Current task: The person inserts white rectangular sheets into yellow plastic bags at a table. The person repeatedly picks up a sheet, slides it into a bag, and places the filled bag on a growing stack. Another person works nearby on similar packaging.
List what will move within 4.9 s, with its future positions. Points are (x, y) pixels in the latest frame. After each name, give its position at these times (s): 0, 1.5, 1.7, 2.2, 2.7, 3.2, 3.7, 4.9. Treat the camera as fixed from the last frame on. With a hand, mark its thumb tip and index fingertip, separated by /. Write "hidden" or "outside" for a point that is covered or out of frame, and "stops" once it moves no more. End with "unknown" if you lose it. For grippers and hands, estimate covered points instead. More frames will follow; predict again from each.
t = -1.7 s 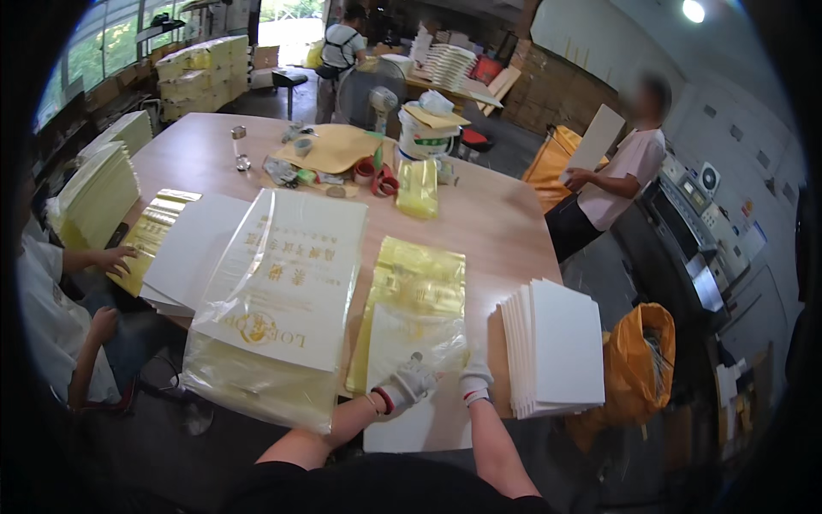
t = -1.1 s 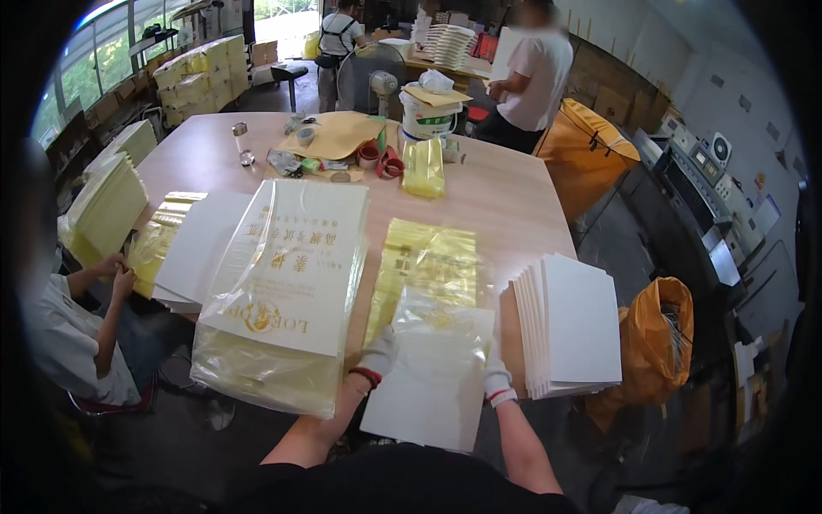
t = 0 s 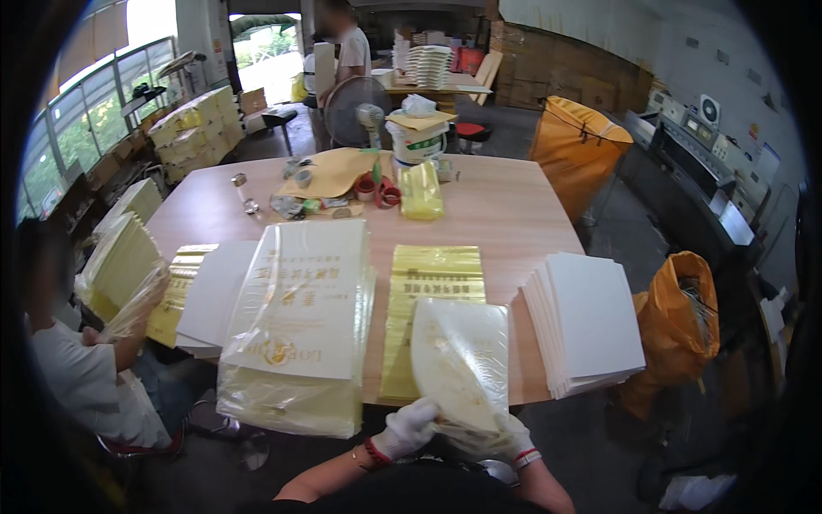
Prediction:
white rectangular sheet: (460, 362) (303, 291) stops
yellow printed plastic bag: (460, 373) (299, 313) stops
white rectangular sheet: (595, 315) (595, 315) (595, 315) (595, 315) (593, 315) (557, 371) (553, 363) (454, 383)
yellow printed plastic bag: (430, 289) (436, 320) (435, 317) (439, 317) (445, 318) (441, 322) (441, 322) (452, 370)
left hand: (434, 423)/(436, 420) (416, 332)/(418, 333) (437, 330)/(438, 332) (459, 325)/(460, 318) (467, 347)/(464, 330) (516, 402)/(522, 392) (479, 357)/(472, 325) (408, 424)/(401, 421)
right hand: (497, 417)/(489, 411) (472, 377)/(481, 374) (455, 349)/(475, 338) (460, 355)/(466, 341) (569, 369)/(583, 342) (563, 403)/(565, 389) (528, 410)/(539, 393) (501, 436)/(507, 405)

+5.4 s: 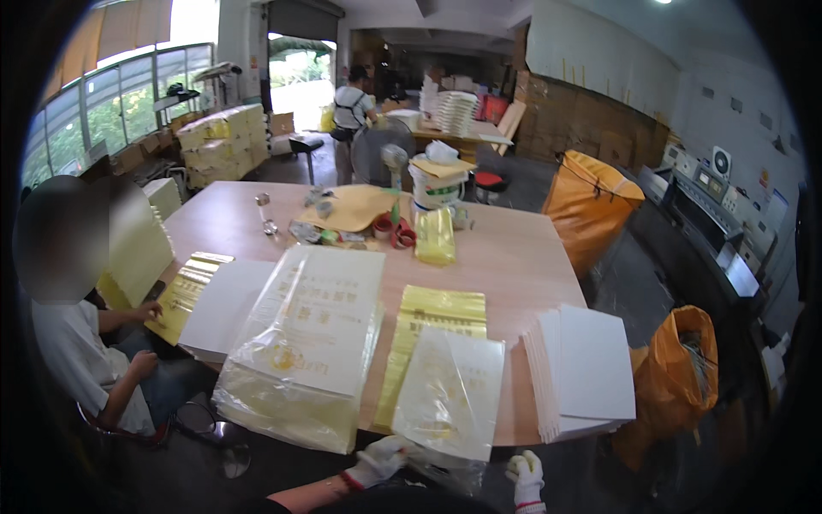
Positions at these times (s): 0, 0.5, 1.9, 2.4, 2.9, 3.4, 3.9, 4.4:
white rectangular sheet: (450, 391) (315, 309) (317, 316) stops
yellow printed plastic bag: (447, 406) (309, 332) stops
white rectangular sheet: (596, 362) (596, 362) (596, 362) (595, 361) (539, 425) (548, 417) (456, 414) (444, 429)
yellow printed plastic bag: (430, 321) (430, 321) (441, 356) (447, 357) (443, 363) (438, 363) (452, 361) (451, 373)
left hand: (403, 454)/(405, 453) (241, 371)/(246, 377) (456, 364)/(460, 351) (456, 387)/(460, 374) (497, 448)/(504, 441) (460, 388)/(451, 367) (476, 411)/(482, 393) (410, 395)/(402, 389)
right hand: (522, 459)/(518, 456) (361, 426)/(352, 426) (443, 394)/(444, 382) (569, 405)/(584, 386) (570, 448)/(570, 441) (519, 462)/(535, 447) (500, 408)/(514, 400) (496, 415)/(503, 388)

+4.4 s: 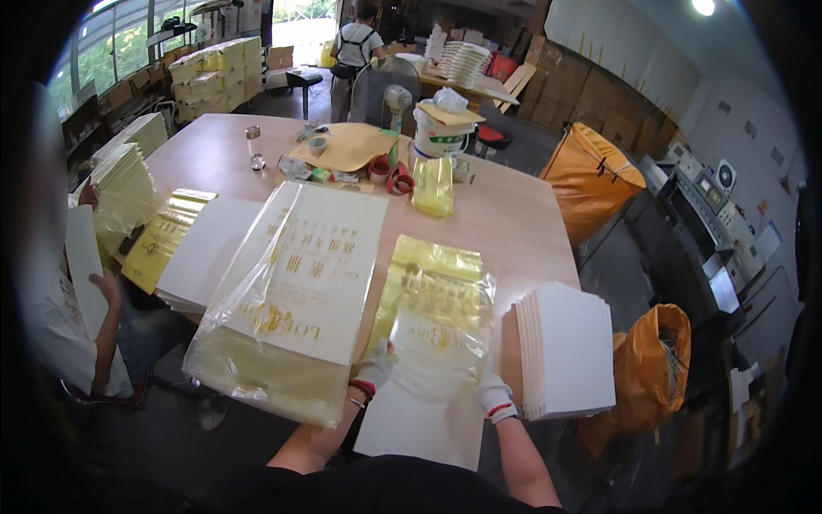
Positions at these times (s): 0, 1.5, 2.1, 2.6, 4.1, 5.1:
white rectangular sheet: (428, 392) (363, 275) (299, 266) stops
yellow printed plastic bag: (439, 332) (351, 300) (292, 288) stops
white rectangular sheet: (575, 350) (575, 350) (575, 350) (575, 350) (589, 344) (475, 376)
yellow printed plastic bag: (424, 267) (424, 267) (424, 267) (429, 322) (444, 325) (462, 375)
left hand: (396, 354)/(388, 346) (277, 391)/(283, 394) (361, 415)/(361, 409) (426, 383)/(419, 377) (504, 415)/(510, 408) (493, 403)/(496, 385)
right hand: (482, 382)/(491, 354) (420, 384)/(408, 378) (406, 436)/(403, 429) (438, 410)/(433, 408) (561, 399)/(566, 396) (480, 427)/(483, 418)

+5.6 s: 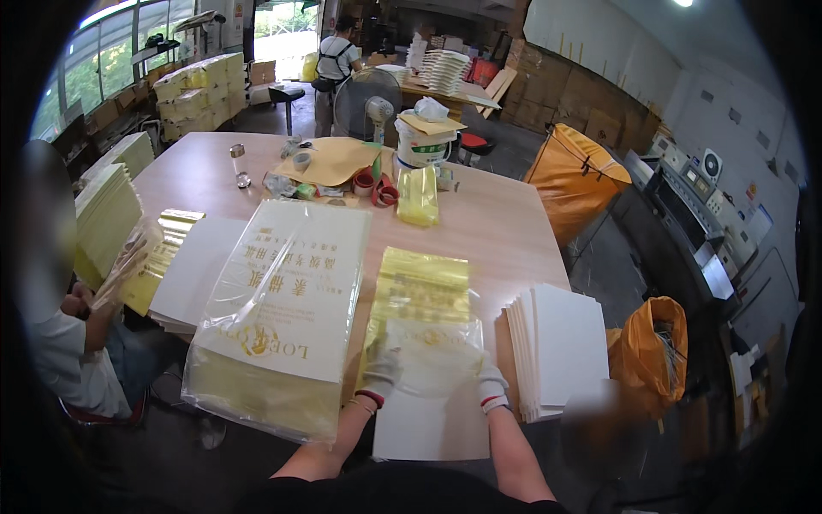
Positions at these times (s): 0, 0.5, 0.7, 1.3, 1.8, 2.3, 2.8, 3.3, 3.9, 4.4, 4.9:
white rectangular sheet: (433, 392) (425, 401) (427, 387) (361, 293) (294, 278) stops
yellow printed plastic bag: (434, 350) (426, 395) (424, 399) (352, 318) (286, 300) stops
white rectangular sheet: (570, 344) (570, 344) (570, 344) (570, 344) (570, 344) (570, 344) (570, 344) (575, 353) (519, 418) (477, 397) (438, 393)
yellow printed plastic bag: (421, 290) (421, 290) (421, 290) (421, 290) (421, 290) (425, 329) (429, 329) (437, 332) (429, 339) (423, 336) (428, 325)
left hand: (402, 359)/(401, 348) (371, 444)/(369, 437) (367, 447)/(373, 439) (282, 421)/(289, 427) (320, 431)/(322, 426) (419, 385)/(414, 384) (441, 339)/(445, 328) (453, 369)/(453, 350) (478, 437)/(482, 421) (448, 353)/(437, 329) (440, 383)/(451, 369)
right hand: (476, 367)/(487, 354) (462, 458)/(469, 434) (460, 467)/(463, 448) (417, 395)/(407, 383) (393, 436)/(385, 434) (431, 404)/(426, 406) (431, 371)/(435, 367) (553, 393)/(570, 374) (554, 438)/(534, 436) (490, 441)/(491, 430) (474, 359)/(486, 349)

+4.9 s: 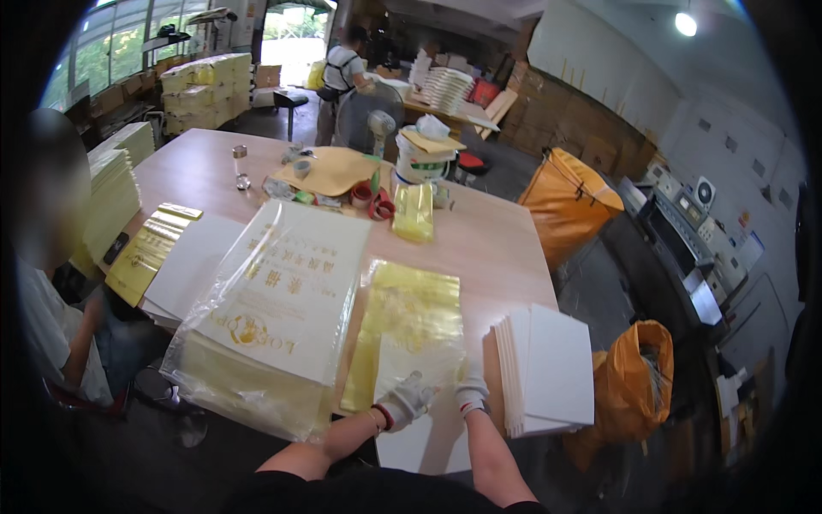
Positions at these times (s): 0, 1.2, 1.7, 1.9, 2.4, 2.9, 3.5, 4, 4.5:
white rectangular sheet: (421, 405) (420, 381) (326, 279) (285, 285) stops
yellow printed plastic bag: (414, 337) (414, 397) (314, 308) (275, 308) stops
white rectangular sheet: (560, 365) (560, 365) (560, 365) (560, 365) (560, 365) (560, 365) (560, 365) (558, 368) (509, 417)
yellow printed plastic bag: hidden (434, 361) (434, 361) (434, 361) (401, 337) (405, 337) (414, 339) stops
left hand: (424, 394)/(435, 381) (356, 449)/(356, 449) (231, 392)/(233, 389) (183, 347)/(186, 341) (403, 406)/(399, 402) (386, 354)/(388, 356) (427, 372)/(427, 350) (489, 417)/(496, 423) (466, 475)/(480, 441)
right hand: (457, 372)/(470, 362) (458, 481)/(455, 469) (375, 405)/(359, 400) (310, 419)/(294, 415) (433, 447)/(428, 444) (431, 395)/(439, 390) (464, 409)/(468, 391) (531, 409)/(535, 403) (492, 442)/(489, 434)

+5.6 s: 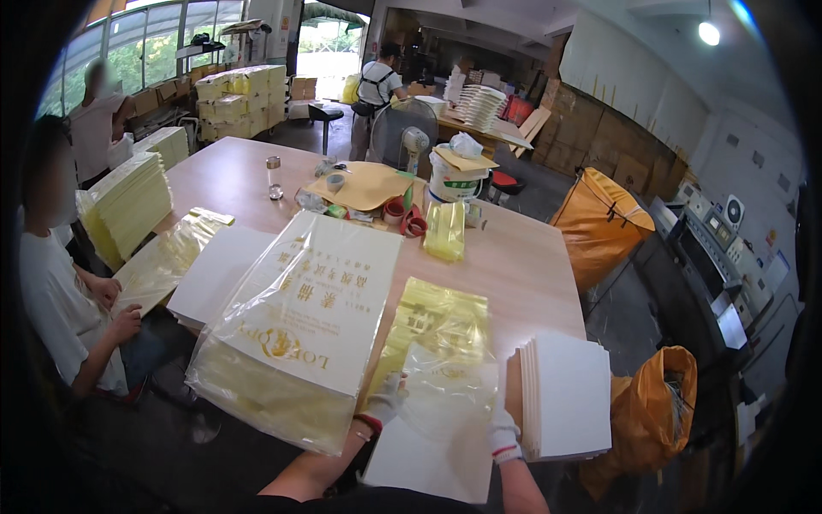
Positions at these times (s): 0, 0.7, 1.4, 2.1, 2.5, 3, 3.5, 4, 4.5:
white rectangular sheet: (439, 430) (431, 426) (437, 401) (434, 425) (438, 404) (325, 280) (317, 297) stops
yellow printed plastic bag: (447, 366) (448, 383) (456, 355) (432, 434) (433, 419) (313, 306) (306, 318) stops
yellow printed plastic bag: (426, 321) (426, 321) (426, 321) (426, 321) (426, 321) (426, 321) (426, 321) (444, 362) (443, 359)
left hand: (405, 389)/(401, 377) (398, 404)/(391, 400) (405, 398)/(399, 393) (369, 475)/(367, 472) (383, 449)/(385, 450) (213, 360)/(220, 367) (392, 440)/(390, 434) (410, 420)/(406, 420) (431, 371)/(433, 370)
right hand: (492, 412)/(499, 393) (473, 442)/(481, 421) (476, 436)/(488, 417) (450, 508)/(457, 487) (472, 478)/(469, 470) (354, 428)/(340, 426) (420, 471)/(415, 469) (423, 432)/(416, 430) (455, 418)/(463, 409)

